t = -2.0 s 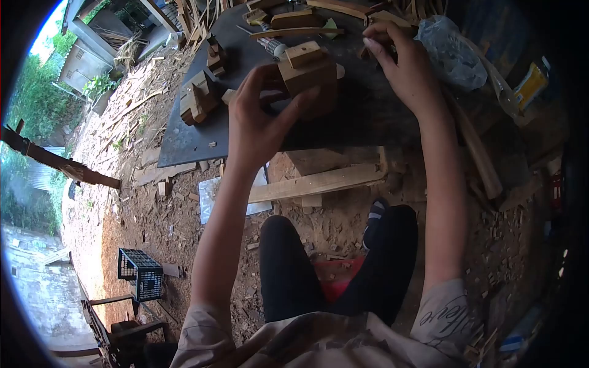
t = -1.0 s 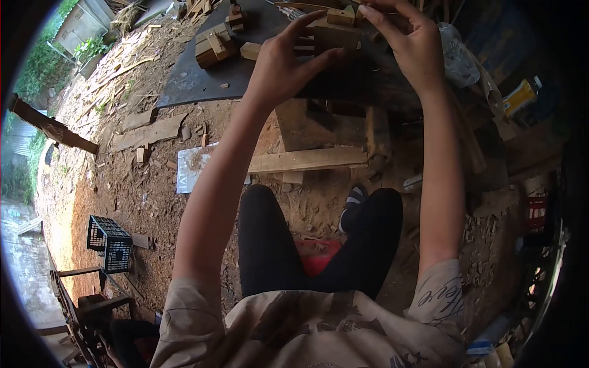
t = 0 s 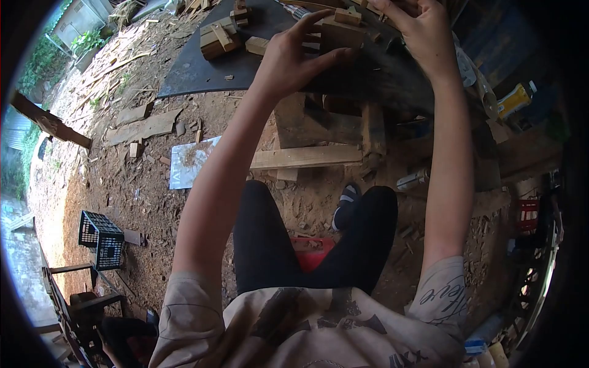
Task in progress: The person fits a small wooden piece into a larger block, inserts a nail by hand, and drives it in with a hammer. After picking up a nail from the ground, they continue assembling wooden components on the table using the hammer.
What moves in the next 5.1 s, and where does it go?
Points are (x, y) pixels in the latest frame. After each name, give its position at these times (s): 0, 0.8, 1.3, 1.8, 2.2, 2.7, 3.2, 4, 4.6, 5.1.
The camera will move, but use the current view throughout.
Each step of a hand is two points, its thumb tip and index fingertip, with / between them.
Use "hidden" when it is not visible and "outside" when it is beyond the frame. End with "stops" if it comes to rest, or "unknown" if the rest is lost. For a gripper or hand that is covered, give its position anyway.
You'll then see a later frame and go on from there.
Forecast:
wooden block assembly: (341, 32) (340, 33) (341, 34) (340, 33) (339, 34) (339, 35) (326, 33) (335, 34) (337, 57) (343, 65)
small thin wooden peg: (382, 15) (369, 10) (367, 11) (367, 11) (365, 12) (364, 10) (338, 6) (361, 10) (361, 48) (364, 54)
left hand: (347, 58)/(330, 13) (348, 58)/(331, 14) (349, 59)/(331, 13) (349, 60)/(331, 12) (352, 62)/(330, 14) (355, 65)/(328, 14) (345, 58)/(318, 14) (351, 54)/(333, 13) (336, 70)/(347, 37) (350, 76)/(363, 43)
right hand: outside (373, 11)/(373, 0) (370, 14)/(371, 2) (371, 14)/outside (368, 14)/outside (365, 15)/(366, 2) (338, 12)/outside (355, 11)/(371, 10) (367, 51)/(375, 57) (372, 61)/(368, 70)

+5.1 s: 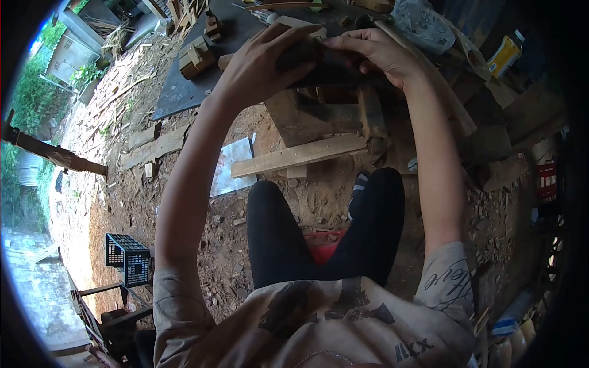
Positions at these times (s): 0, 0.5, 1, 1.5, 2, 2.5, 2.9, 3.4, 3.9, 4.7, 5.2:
wooden block assembly: (300, 56) (303, 57) (306, 54) (303, 54) (304, 54) (302, 54) (302, 54) (302, 57) (290, 85) (281, 93) (192, 117)
small thin wooden peg: (321, 40) (337, 46) (330, 37) (329, 38) (335, 39) (336, 38) (336, 38) (334, 40) (320, 64) (296, 61) (202, 91)
left hand: (310, 65)/(315, 30) (307, 66)/(311, 31) (311, 67)/(316, 35) (308, 66)/(312, 34) (312, 65)/(317, 36) (309, 63)/(310, 34) (311, 65)/(307, 35) (308, 65)/(309, 37) (305, 96)/(295, 65) (296, 93)/(279, 71) (204, 121)/(188, 100)
right hand: (327, 45)/(332, 54) (341, 44)/(337, 41) (340, 45)/(335, 41) (338, 45)/(336, 41) (347, 39)/(349, 36) (342, 46)/(348, 43) (361, 32)/(350, 34) (341, 52)/(342, 48) (354, 47)/(342, 41) (349, 48)/(338, 42) (354, 43)/(343, 23)

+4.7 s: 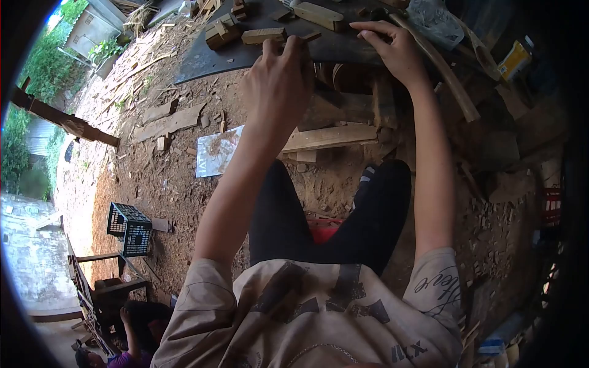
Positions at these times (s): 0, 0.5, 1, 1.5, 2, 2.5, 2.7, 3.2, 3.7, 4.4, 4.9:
wooden block assembly: (296, 63) (213, 80) (189, 88) (189, 86) (186, 76) stops
small thin wooden peg: (312, 37) (225, 57) (195, 68) (197, 64) (193, 58) (190, 61) (190, 60) (189, 61) (185, 60) hidden hidden
left hand: (309, 64)/(296, 44) (223, 84)/(211, 64) (194, 83)/(186, 75) (201, 86)/(188, 72) (199, 76)/(188, 63) (196, 76)/(186, 64) (199, 78)/(186, 63) (200, 77)/(185, 63) (194, 76)/(182, 65) (189, 74)/(182, 65) (189, 75)/(183, 67)
right hand: (362, 32)/(352, 26) (367, 28)/(358, 10) (336, 23)/(330, 13) (178, 45)/(182, 42) (190, 48)/(195, 46) (187, 55)/(191, 52) stops

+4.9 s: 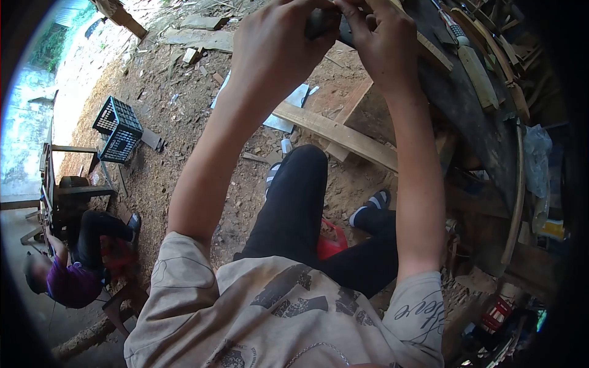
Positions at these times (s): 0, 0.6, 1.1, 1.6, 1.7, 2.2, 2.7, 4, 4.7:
wooden block assembly: (319, 23) (322, 21) (322, 21) (324, 21) (324, 22) (323, 29) (466, 101) (477, 129) (477, 131)
small thin wooden peg: hidden hidden (339, 5) (350, 12) (352, 14) (362, 23) (498, 111) (502, 121) (502, 122)
left hand: (332, 29)/(328, 11) (335, 29)/(331, 8) (334, 31)/(332, 6) (335, 30)/(329, 6) (334, 33)/(329, 8) (345, 40)/outside (461, 116)/(485, 71) (471, 117)/(474, 85) (472, 118)/(474, 86)
right hand: (344, 0)/(353, 4) (346, 0)/(355, 4) (352, 1)/outside outside outside (367, 14)/(380, 15) (507, 108)/(505, 106) (514, 117)/(513, 117) (513, 114)/(511, 116)

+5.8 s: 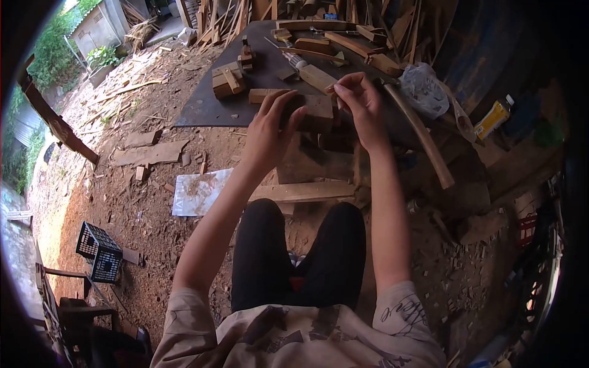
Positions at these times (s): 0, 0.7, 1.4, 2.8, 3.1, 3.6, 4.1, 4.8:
small thin wooden peg: (330, 88) (341, 87) (331, 98) (324, 104) (322, 97) (327, 96) hidden hidden
claw hammer with wooden handle: (419, 127) (419, 127) (419, 127) (419, 127) (419, 127) (419, 127) (419, 127) (433, 112)
left hand: (303, 111)/(295, 92) (325, 109)/(328, 88) (328, 114)/(324, 93) (314, 122)/(313, 96) (314, 104)/(312, 92) (322, 101)/(319, 94) stops
right hand: (337, 87)/(339, 85) (348, 82)/(347, 81) (335, 94)/(333, 89) (329, 99)/(327, 94) (329, 99)/(324, 94) (337, 96)/(327, 94) (376, 90)/(371, 83) (423, 148)/(441, 140)

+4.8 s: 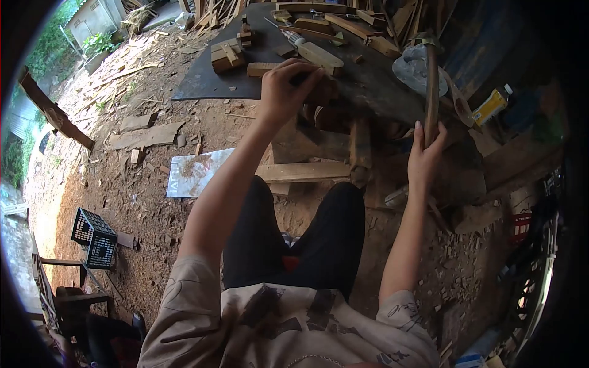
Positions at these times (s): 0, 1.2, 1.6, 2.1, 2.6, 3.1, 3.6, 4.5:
claw hammer with wooden handle: (432, 92) (389, 120) (352, 79) (344, 68) (345, 79) (350, 81) (400, 110) (418, 42)
right hand: (421, 125)/(439, 119) (405, 89)/(400, 86) (361, 61)/(369, 55) (353, 55)/(359, 48) (350, 60)/(358, 48) (352, 65)/(360, 52) (410, 80)/(404, 83) (438, 17)/(432, 22)

